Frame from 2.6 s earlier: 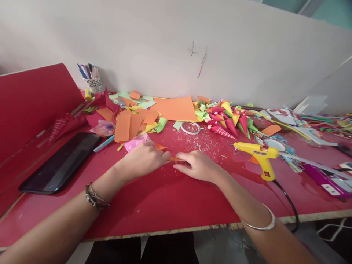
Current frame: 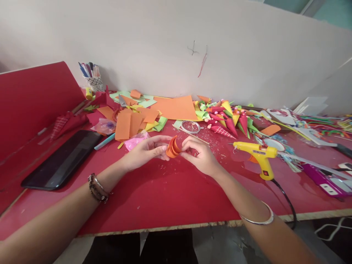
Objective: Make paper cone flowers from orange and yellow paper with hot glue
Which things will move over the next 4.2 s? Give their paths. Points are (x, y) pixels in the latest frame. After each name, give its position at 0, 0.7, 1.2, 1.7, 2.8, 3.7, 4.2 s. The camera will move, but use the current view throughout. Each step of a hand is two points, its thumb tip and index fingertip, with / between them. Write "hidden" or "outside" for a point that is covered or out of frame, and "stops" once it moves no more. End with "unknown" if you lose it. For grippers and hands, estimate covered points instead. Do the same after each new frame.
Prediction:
orange nested paper cone cluster: (173, 148) (171, 152) (170, 151) (178, 140) (180, 137) stops
orange nested paper cone cluster: (156, 145) (156, 145) (156, 145) (156, 145) (156, 145) (164, 151) (170, 144)
left hand: (169, 148)/(174, 140) (169, 146)/(173, 147) (168, 148)/(174, 148) (149, 130)/(155, 134) (153, 141)/(155, 140) (160, 146)/(163, 145) (150, 132)/(148, 132)
right hand: (182, 153)/(184, 155) (181, 155)/(181, 157) (182, 154)/(182, 157) (186, 148)/(189, 151) (196, 139)/(192, 136) (175, 161)/(173, 154) (181, 151)/(179, 154)

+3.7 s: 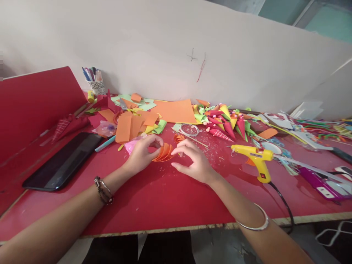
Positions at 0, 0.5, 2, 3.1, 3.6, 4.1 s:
orange nested paper cone cluster: (163, 153) (168, 147) (168, 144) (162, 141) (163, 144) (164, 146)
yellow hot glue gun: (256, 155) (256, 155) (256, 155) (254, 147) (202, 126) (194, 133)
left hand: (160, 149)/(163, 147) (150, 134)/(148, 134) (164, 144)/(172, 146) (157, 139)/(157, 149) (159, 142)/(157, 153) (159, 143)/(158, 154)
right hand: (174, 163)/(172, 156) (180, 153)/(178, 156) (182, 152)/(182, 148) (249, 154)/(248, 150) (190, 134)/(193, 134) (190, 142)/(191, 141)

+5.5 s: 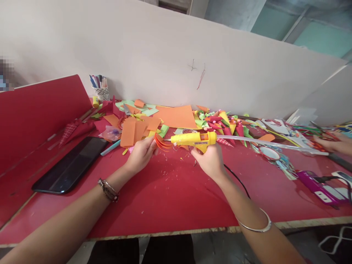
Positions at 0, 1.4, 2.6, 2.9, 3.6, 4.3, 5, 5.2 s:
orange nested paper cone cluster: (184, 147) (184, 147) (182, 144) (182, 144) (174, 161) (172, 166) stops
orange nested paper cone cluster: (163, 144) (164, 148) (159, 158) (160, 160) (160, 165) (165, 172) stops
yellow hot glue gun: (196, 140) (230, 138) (232, 144) stops
left hand: (157, 141)/(155, 153) (158, 144)/(154, 154) (155, 151)/(153, 156) (157, 154)/(158, 156) (158, 157)/(162, 160) (164, 163)/(169, 166) stops
right hand: (195, 148)/(195, 148) (224, 144)/(224, 140) (183, 146)/(183, 145) (185, 148)/(181, 147) (183, 165)/(181, 163) (176, 168)/(172, 172) stops

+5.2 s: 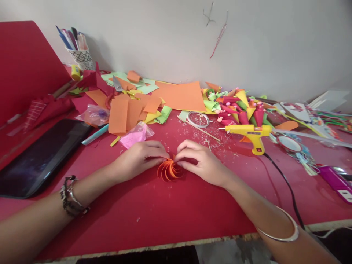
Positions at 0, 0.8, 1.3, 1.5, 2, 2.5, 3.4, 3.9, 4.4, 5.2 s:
orange nested paper cone cluster: (175, 170) (174, 173) (173, 171) (175, 169) (175, 166) (174, 169) (177, 177) (178, 176) (178, 171) (178, 170)
orange nested paper cone cluster: (165, 169) (165, 171) (167, 170) (168, 168) (169, 164) (169, 168) (169, 177) (169, 175) (169, 169) (170, 168)
left hand: (165, 159)/(171, 162) (163, 162)/(165, 161) (164, 165)/(166, 165) (164, 164)/(167, 164) (164, 166)/(166, 165) (165, 168)/(163, 170) (166, 171)/(168, 173) (166, 167)/(168, 169) (167, 159)/(166, 163) (166, 163)/(168, 162)
right hand: (180, 163)/(175, 165) (181, 172)/(180, 172) (179, 170)/(177, 171) (181, 167)/(177, 168) (181, 170)/(177, 170) (179, 172)/(176, 172) (179, 169)/(179, 171) (179, 166)/(181, 170) (180, 159)/(180, 161) (180, 160)/(180, 163)

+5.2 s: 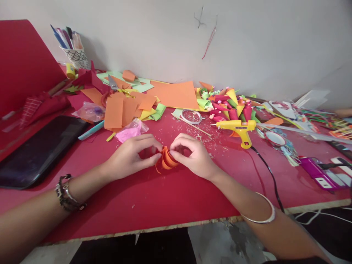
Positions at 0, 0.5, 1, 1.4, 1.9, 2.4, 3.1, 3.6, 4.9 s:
orange nested paper cone cluster: (169, 159) (168, 159) (167, 160) (168, 159) (168, 160) (168, 160) (167, 160) (166, 156) (176, 141)
orange nested paper cone cluster: (162, 159) (162, 161) (162, 161) (162, 161) (162, 161) (162, 162) (161, 162) (159, 156) (168, 141)
folded orange paper piece: (114, 112) (114, 112) (114, 112) (114, 112) (114, 112) (114, 112) (114, 112) (114, 112) (119, 106)
left hand: (159, 155)/(161, 154) (159, 156)/(160, 156) (160, 155)/(162, 157) (161, 155)/(163, 155) (161, 156)/(164, 157) (162, 155)/(164, 157) (162, 156)/(164, 159) (154, 147)/(158, 134) (136, 135)/(136, 122)
right hand: (172, 152)/(172, 154) (171, 155)/(171, 157) (172, 155)/(170, 157) (171, 155)/(170, 157) (172, 156)/(173, 162) (172, 156)/(172, 162) (171, 157)/(172, 163) (173, 154)/(169, 156) (183, 138)/(181, 140)

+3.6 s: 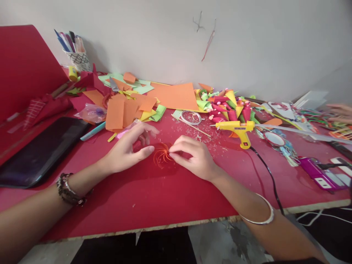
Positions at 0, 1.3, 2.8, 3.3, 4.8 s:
orange nested paper cone cluster: (166, 156) (175, 142) (176, 143) (179, 141) (174, 138)
orange nested paper cone cluster: (159, 156) (168, 141) (169, 141) (171, 140) (166, 136)
yellow paper cone: hidden hidden hidden (149, 105) (143, 130)
small pink plastic bag: (127, 132) (134, 133) (78, 138) stops
folded orange paper piece: (115, 114) (120, 107) hidden (125, 109) (125, 109)
left hand: (154, 147)/(158, 135) (137, 136)/(136, 123) (151, 116)/(140, 112) (151, 109)/(145, 109) (143, 133)/(141, 133)
right hand: (173, 154)/(169, 156) (182, 139)/(181, 140) (182, 139)/(180, 141) (184, 136)/(182, 138) (184, 134)/(182, 133)

